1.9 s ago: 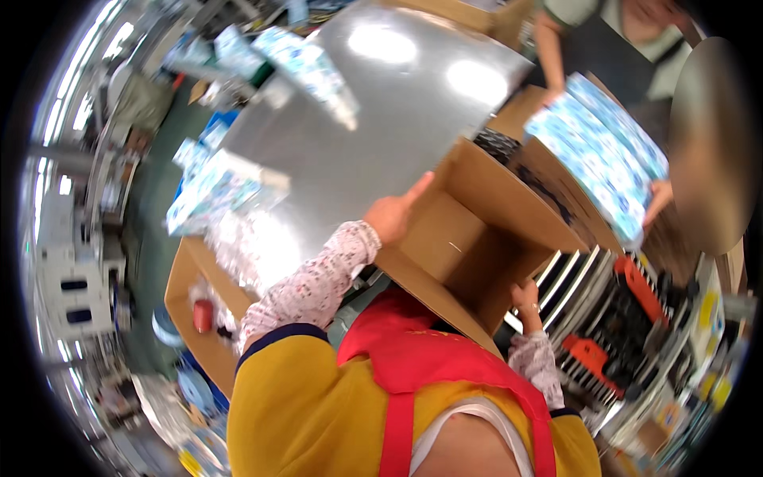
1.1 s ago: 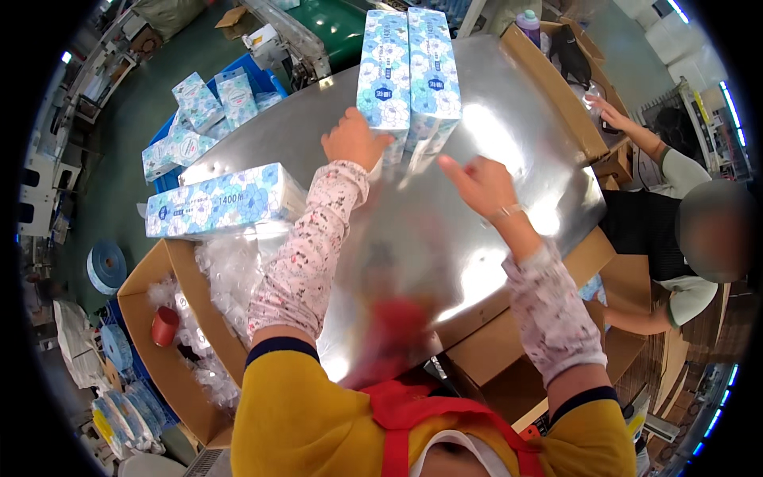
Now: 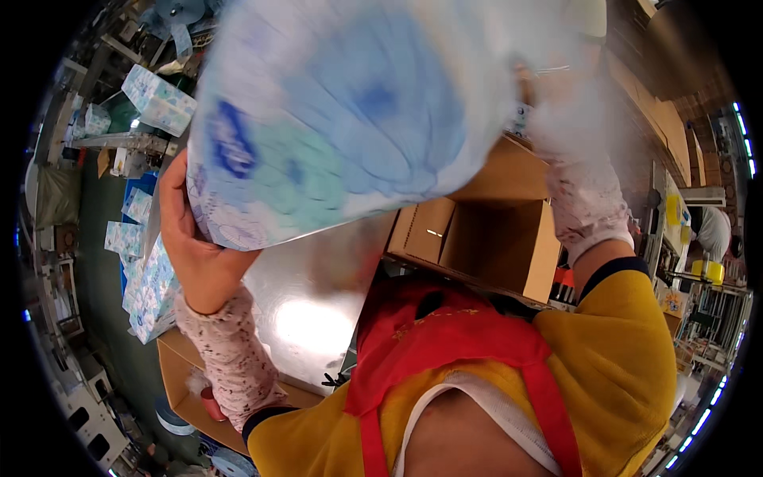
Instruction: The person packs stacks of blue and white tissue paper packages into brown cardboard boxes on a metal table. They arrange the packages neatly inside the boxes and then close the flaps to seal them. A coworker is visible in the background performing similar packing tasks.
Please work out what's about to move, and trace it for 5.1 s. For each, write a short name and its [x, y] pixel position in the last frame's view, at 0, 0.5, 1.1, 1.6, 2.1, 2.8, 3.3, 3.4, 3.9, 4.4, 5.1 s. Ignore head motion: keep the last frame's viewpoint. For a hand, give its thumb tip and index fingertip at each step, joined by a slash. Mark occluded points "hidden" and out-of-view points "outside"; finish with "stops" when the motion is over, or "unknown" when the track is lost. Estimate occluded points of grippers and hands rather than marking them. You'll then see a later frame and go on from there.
blue floral tissue pack: [340, 119] [460, 270] stops
blue floral tissue pack: [519, 101] [580, 182] [442, 246] [463, 246] stops
blue floral tissue pack: [159, 99] [159, 99] [159, 99] [192, 92] [223, 86] [252, 142] [361, 96] [496, 102] [476, 240] [468, 201] [447, 208]
small clear plastic hook: hidden hidden hidden [236, 265] [245, 300] [248, 269] hidden hidden hidden hidden hidden
left hand: [279, 210]/[217, 140] [459, 265]/[470, 254] [374, 238]/[362, 218] [250, 271]/[242, 258] [248, 288]/[248, 287] [266, 273]/[266, 275] [446, 296]/[445, 286] [453, 290]/[448, 282] [444, 291]/[434, 282] [457, 235]/[439, 198] [399, 245]/[416, 213]
right hand: [482, 10]/outside [583, 259]/[598, 217] [443, 257]/[439, 242] [229, 115]/[232, 69] [344, 99]/[335, 90] [313, 172]/[304, 126] [429, 122]/[417, 72] [516, 207]/[511, 155] [519, 267]/[530, 238] [491, 246]/[493, 216] [478, 251]/[484, 234]

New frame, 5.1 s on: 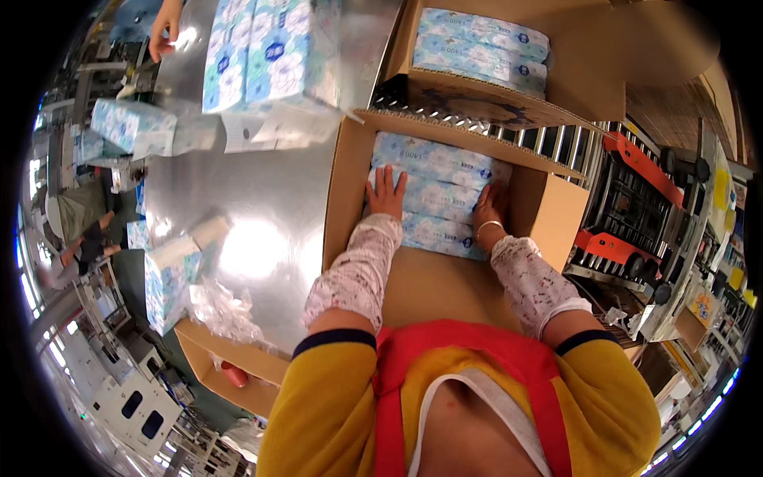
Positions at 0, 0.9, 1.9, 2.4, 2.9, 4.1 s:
blue floral tissue pack: [439, 161] [381, 231] stops
blue floral tissue pack: hidden hidden [125, 145] [125, 145] [140, 126] [213, 170]
blue floral tissue pack: hidden hidden [64, 235] [64, 235] [64, 235] [155, 238]
left hand: [389, 208]/[400, 172] [280, 267]/[266, 257] [248, 270]/[239, 263] [199, 232]/[189, 226] [220, 231]/[213, 218] [225, 223]/[186, 194]
right hand: [483, 207]/[489, 186] [342, 196]/[347, 160] [418, 245]/[408, 211] [229, 220]/[209, 197] [168, 119]/[155, 84] [246, 170]/[253, 133]

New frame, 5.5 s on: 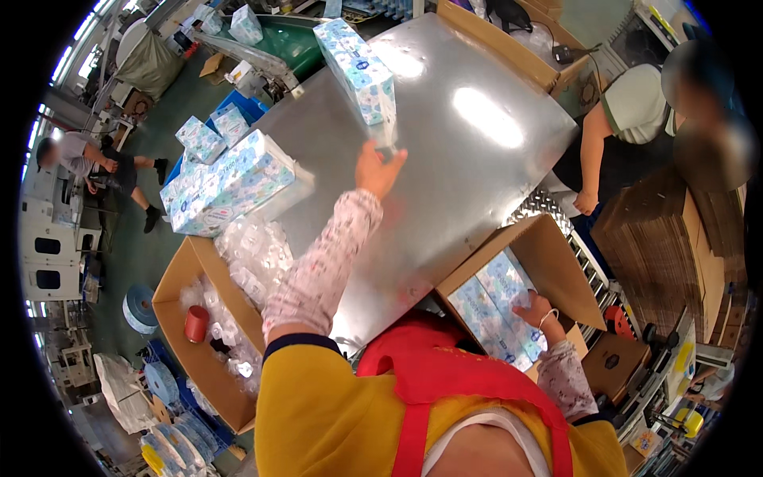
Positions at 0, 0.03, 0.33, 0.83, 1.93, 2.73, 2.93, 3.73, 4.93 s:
brown cardboard box: [515, 298] [515, 298] [515, 298] [515, 298] [515, 298] [528, 318] [532, 317] [542, 309] [631, 389]
blue floral tissue pack: [355, 69] [355, 69] [354, 64] [452, 165] [552, 292] [546, 303] [546, 303] hidden hidden
left hand: [402, 152]/[374, 143] [397, 135]/[364, 126] [398, 102]/[399, 110] [480, 274]/[477, 261] [465, 340]/[479, 306] [450, 349]/[474, 322] [449, 345]/[465, 330] [491, 258]/[489, 233] [481, 320]/[477, 319]
right hand: [513, 311]/[527, 292] [513, 308]/[527, 291] [523, 270]/[541, 244] [460, 154]/[475, 132] [555, 319]/[572, 288] [566, 347]/[580, 360] [591, 355]/[569, 361] [552, 333]/[554, 338] [512, 455]/[530, 464]

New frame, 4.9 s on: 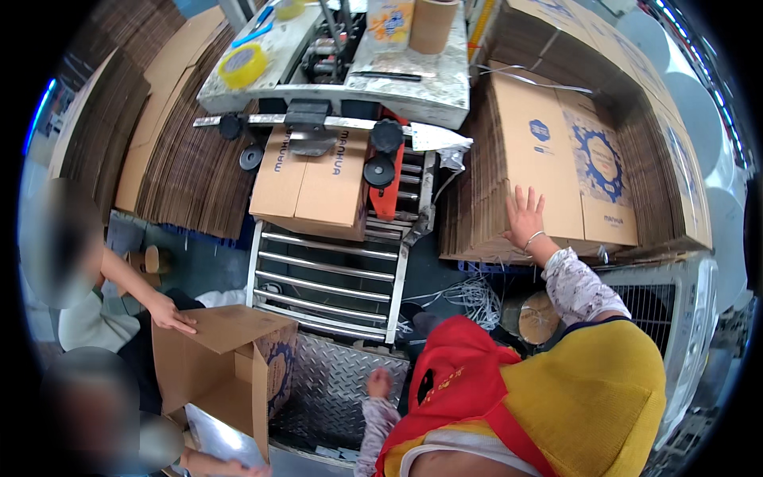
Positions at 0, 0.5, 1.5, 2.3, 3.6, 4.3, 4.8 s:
brown cardboard box: [563, 161] [590, 173] [375, 448] [357, 459] [341, 411] [318, 428] [317, 410]
white label backing strip: [444, 143] [444, 143] [444, 143] [444, 143] [444, 143] [444, 143] [430, 128]
left hand: [383, 368]/[386, 370] [354, 367]/[351, 362] outside outside outside [310, 450]/[276, 449] [303, 459]/[271, 459]
right hand: [505, 233]/[506, 196] [538, 232]/[534, 217] [371, 330]/[390, 248] [396, 363]/[377, 332] [366, 299]/[384, 294] [351, 466]/[341, 449] [440, 139]/[437, 114]

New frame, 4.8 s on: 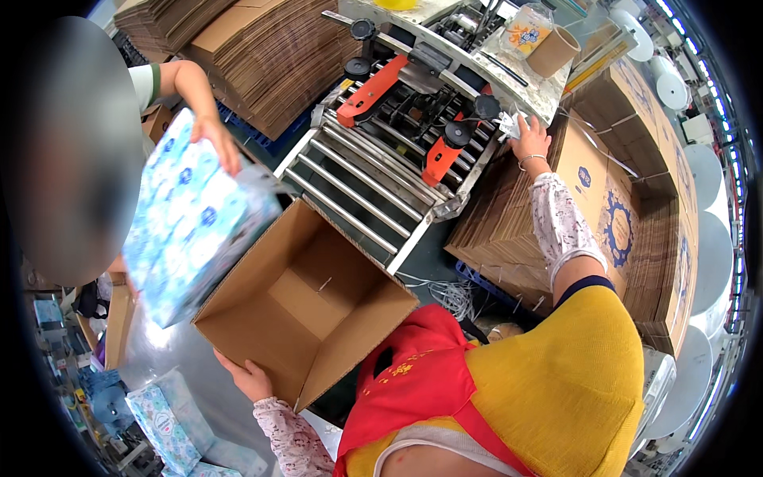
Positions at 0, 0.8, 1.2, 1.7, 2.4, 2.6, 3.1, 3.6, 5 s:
brown cardboard box: [304, 304] [303, 296] [300, 295] [297, 294] [293, 292] [294, 291] [296, 292] [298, 295] [304, 340]
white label backing strip: [510, 125] [513, 259] [518, 246] [654, 180] [555, 123] [551, 124] [556, 116] hidden hidden
left hand: [245, 362]/[212, 346] [238, 352]/[209, 335] [237, 354]/[208, 337] [236, 350]/[206, 333] [239, 354]/[209, 339] [240, 355]/[209, 338] [245, 358]/[215, 343] [256, 352]/[220, 341] [238, 402]/[213, 403]
right hand: [514, 137]/[521, 117] [517, 265]/[518, 265] [531, 241]/[531, 248] [655, 191]/[656, 195] [542, 127]/[542, 117] [540, 126]/[542, 123] [532, 130]/[536, 127] [362, 226]/[356, 202] [295, 320]/[307, 303]

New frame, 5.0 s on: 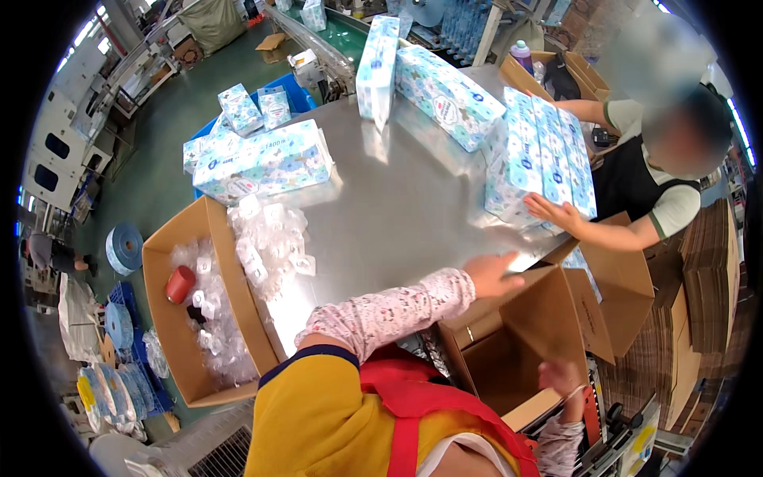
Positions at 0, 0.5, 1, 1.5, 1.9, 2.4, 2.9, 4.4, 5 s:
blue floral tissue pack: [378, 66] [384, 78] [404, 167] [576, 216] [461, 353] [487, 363] stops
blue floral tissue pack: [447, 95] [443, 89] [457, 129] [678, 291] [596, 339] [483, 345] hidden [582, 340] [582, 340]
blue floral tissue pack: [314, 14] [314, 14] [314, 14] [314, 14] [314, 14] [314, 14] [396, 93] [531, 361] [517, 320]
small clear plastic hook: hidden hidden hidden hidden hidden hidden [281, 221] [523, 380] [493, 355]
left hand: [512, 276]/[517, 240] [402, 132]/[386, 103] [417, 198]/[449, 165] [534, 265]/[562, 228] [483, 373]/[494, 370] [513, 304]/[524, 289] [301, 234]/[291, 213] [518, 377]/[528, 376] [489, 371]/[487, 358]
right hand: [543, 365]/[542, 372] [466, 125]/[487, 95] [460, 151]/[497, 125] [695, 275]/[697, 262] [565, 399]/[593, 376] [472, 365]/[477, 353] [417, 124]/[441, 94] [511, 373]/[528, 355] [525, 360]/[530, 353]

